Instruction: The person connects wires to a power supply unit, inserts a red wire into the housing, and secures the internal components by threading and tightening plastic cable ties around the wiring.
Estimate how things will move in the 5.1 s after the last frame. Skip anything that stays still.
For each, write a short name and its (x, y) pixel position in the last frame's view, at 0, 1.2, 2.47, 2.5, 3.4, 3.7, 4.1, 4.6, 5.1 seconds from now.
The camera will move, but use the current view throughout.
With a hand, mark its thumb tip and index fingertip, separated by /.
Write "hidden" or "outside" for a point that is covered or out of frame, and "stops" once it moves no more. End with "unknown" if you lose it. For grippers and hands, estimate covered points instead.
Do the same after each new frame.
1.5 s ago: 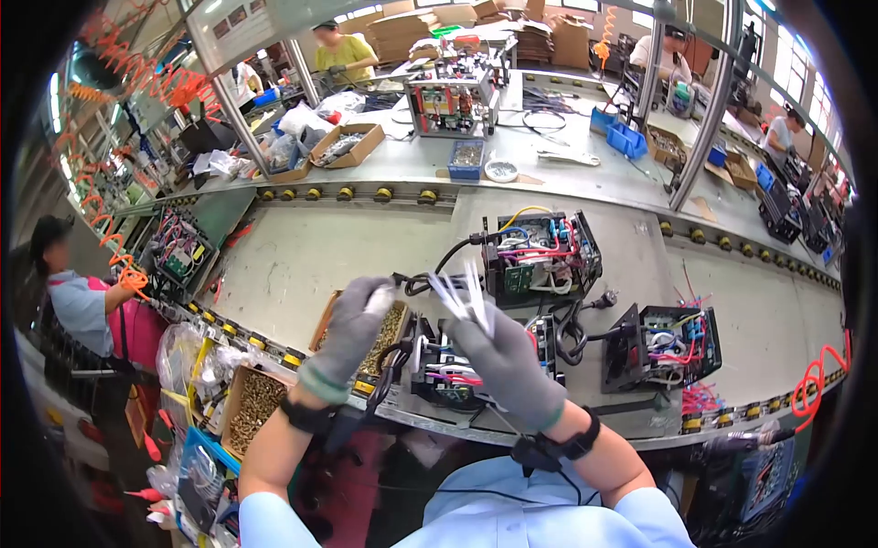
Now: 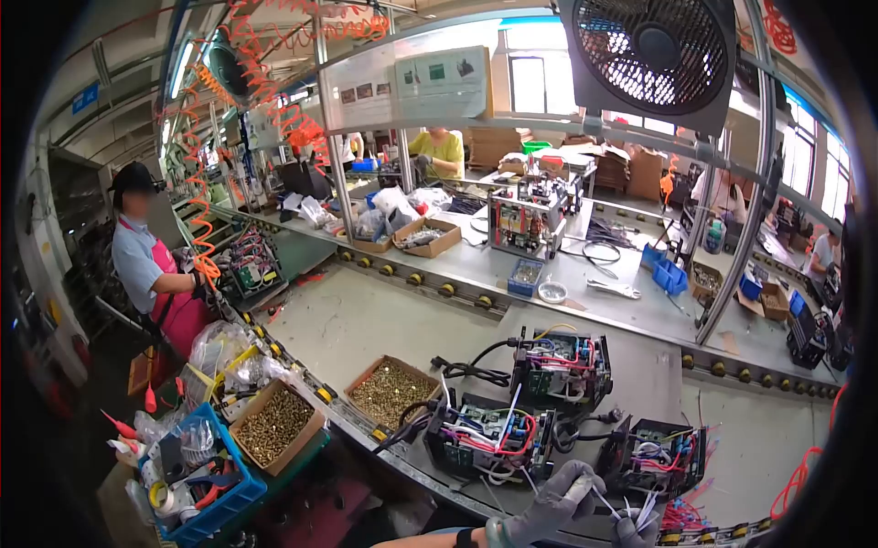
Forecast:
bundle of white cable ties: (642, 515) (639, 509) (675, 525) (675, 523) (675, 481) (696, 491) (702, 475) (678, 475) (667, 487)
white cable tie: (605, 503) hidden (662, 498) (662, 498) (671, 481) (674, 476) stops
left hand: (591, 484)/(596, 487) (609, 498)/(609, 498) (638, 489)/(647, 479) (643, 483)/(652, 472) (670, 465)/(683, 447) (675, 463)/(680, 455) (675, 467)/(681, 461) (672, 468)/(680, 462) (674, 480)/(679, 464)
right hand: (623, 522)/(619, 518) (608, 520)/(606, 527) (654, 524)/(647, 518) (654, 524)/(648, 516) (662, 481)/(658, 474) (675, 492)/(671, 482) (685, 472)/(677, 475) (669, 479)/(669, 476) (676, 477)/(684, 463)

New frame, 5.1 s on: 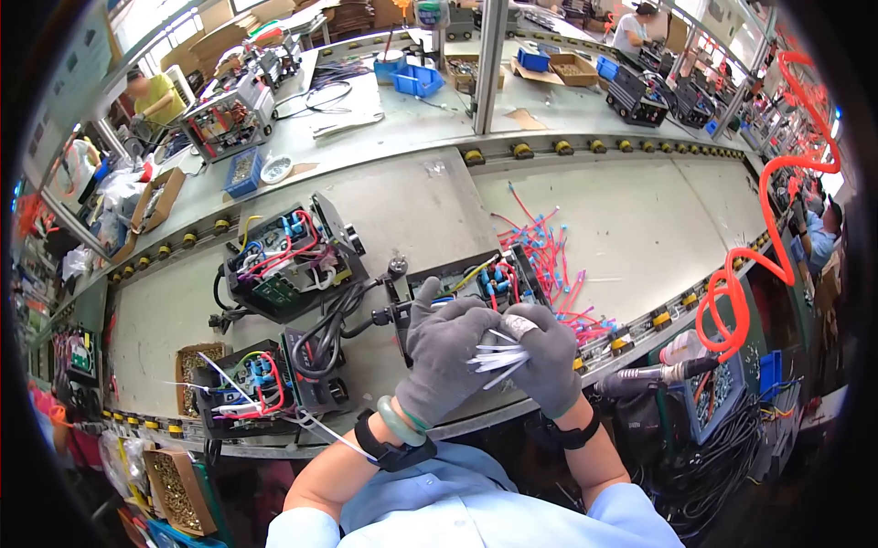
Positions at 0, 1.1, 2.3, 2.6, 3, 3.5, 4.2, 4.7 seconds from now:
bundle of white cable ties: (499, 359) (583, 404) (507, 363) (480, 353) (484, 363) (511, 352) (485, 358) (509, 372)
white cable tie: (499, 334) (518, 357) stops
white cable tie: hidden (548, 423) hidden hidden hidden (474, 362) (478, 371) (481, 377)
left hand: (506, 344)/(496, 323) (481, 436)/(492, 424) (468, 369)/(472, 379) (461, 367)/(469, 377) (462, 370)/(472, 371) (463, 372)/(464, 357) stops
right hand: (506, 337)/(504, 318) (564, 409)/(555, 410) (498, 372)/(496, 367) (471, 365)/(471, 357) (489, 376)/(489, 372) (489, 360)/(488, 350) (477, 368)/(477, 356) (494, 388)/(487, 379)

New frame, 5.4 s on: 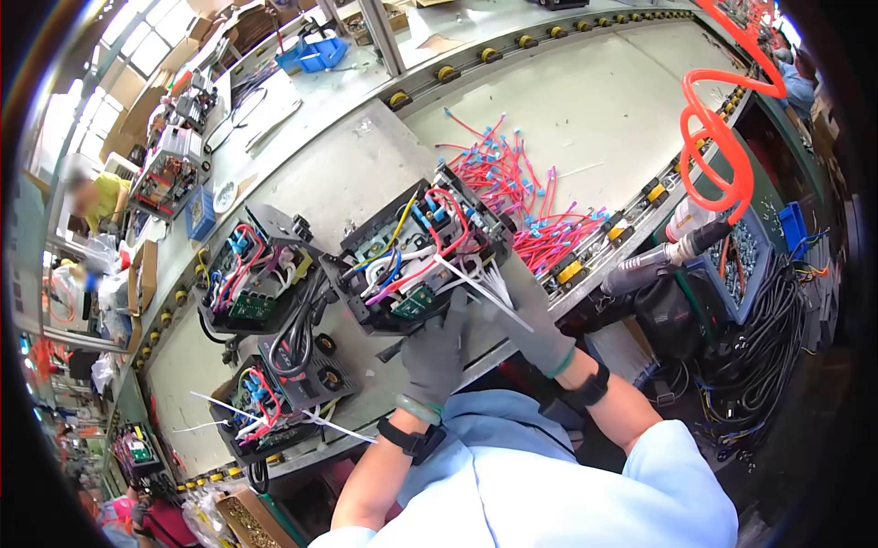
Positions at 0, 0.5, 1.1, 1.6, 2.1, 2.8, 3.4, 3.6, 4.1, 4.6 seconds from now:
bundle of white cable ties: (492, 286) (568, 264) (526, 265) (520, 240) (551, 253) (526, 228) (508, 266) (583, 237) (584, 288) (444, 351)
white cable tie: (491, 303) (518, 289) hidden hidden hidden hidden (506, 252) (523, 234) (523, 284) (490, 295)
left hand: (457, 328)/(461, 289) (481, 289)/(480, 261) (473, 249)/(470, 237) (490, 251)/(482, 239) (494, 266)/(493, 250) (488, 258)/(490, 247) (485, 262)/(485, 260) (485, 252)/(481, 255) (484, 263)/(478, 251) (435, 374)/(446, 374)
right hand: (484, 306)/(479, 293) (563, 290)/(549, 289) (503, 280)/(501, 284) (495, 256)/(480, 258) (525, 276)/(507, 265) (504, 252)/(499, 269) (508, 267)/(500, 246) (538, 231)/(532, 225) (542, 305)/(538, 314) (442, 379)/(436, 397)

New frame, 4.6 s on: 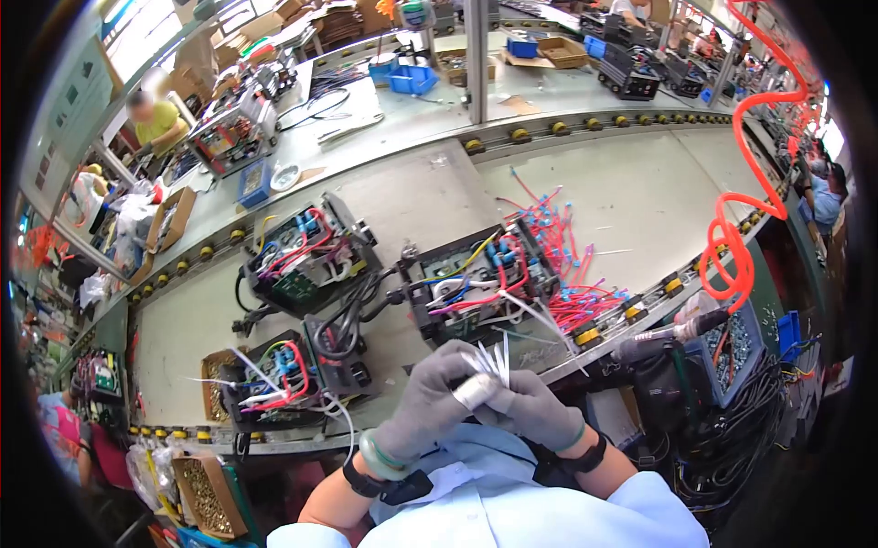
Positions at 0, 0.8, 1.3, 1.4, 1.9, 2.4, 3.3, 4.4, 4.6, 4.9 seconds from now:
bundle of white cable ties: (494, 367) (471, 432) (437, 395) (420, 366) (403, 315) (436, 243) (420, 252) (565, 232) (565, 308) (506, 318)
open black power supply unit with colored wires: (479, 285) (479, 285) (479, 285) (479, 285) (479, 285) (479, 285) (479, 285) (490, 282) (487, 282) (440, 294)
white cable tie: hidden (403, 343) (404, 305) (402, 295) hidden hidden (392, 214) (433, 201) stops
left hand: (488, 382)/(495, 385) (397, 312)/(419, 322) (410, 242)/(400, 271) (413, 243)/(409, 281) (409, 268)/(409, 260) (414, 280)/(410, 265) (412, 289)/(414, 277) (442, 264)/(430, 255) (430, 274)/(430, 260) (386, 371)/(383, 361)
right hand: (488, 390)/(475, 406) (448, 403)/(433, 375) (435, 377)/(429, 343) (434, 345)/(418, 324) (434, 298)/(415, 283) (419, 274)/(416, 261) (407, 263)/(419, 256) (552, 241)/(552, 253) (542, 315)/(557, 293) (506, 318)/(504, 293)

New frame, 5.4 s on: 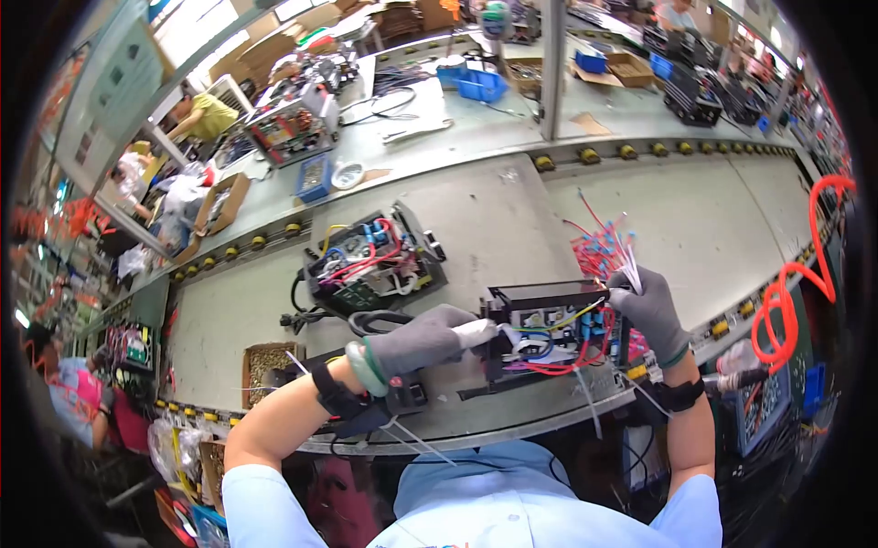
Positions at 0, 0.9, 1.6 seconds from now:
bundle of white cable ties: (630, 267) (634, 242) (618, 248)
open black power supply unit with colored wires: (551, 330) (558, 289) (553, 311)
left hand: (495, 329)/(486, 353) (477, 270)/(473, 246) (479, 306)/(467, 288)
right hand: (614, 291)/(612, 287) (621, 251)/(610, 252) (610, 268)/(602, 277)

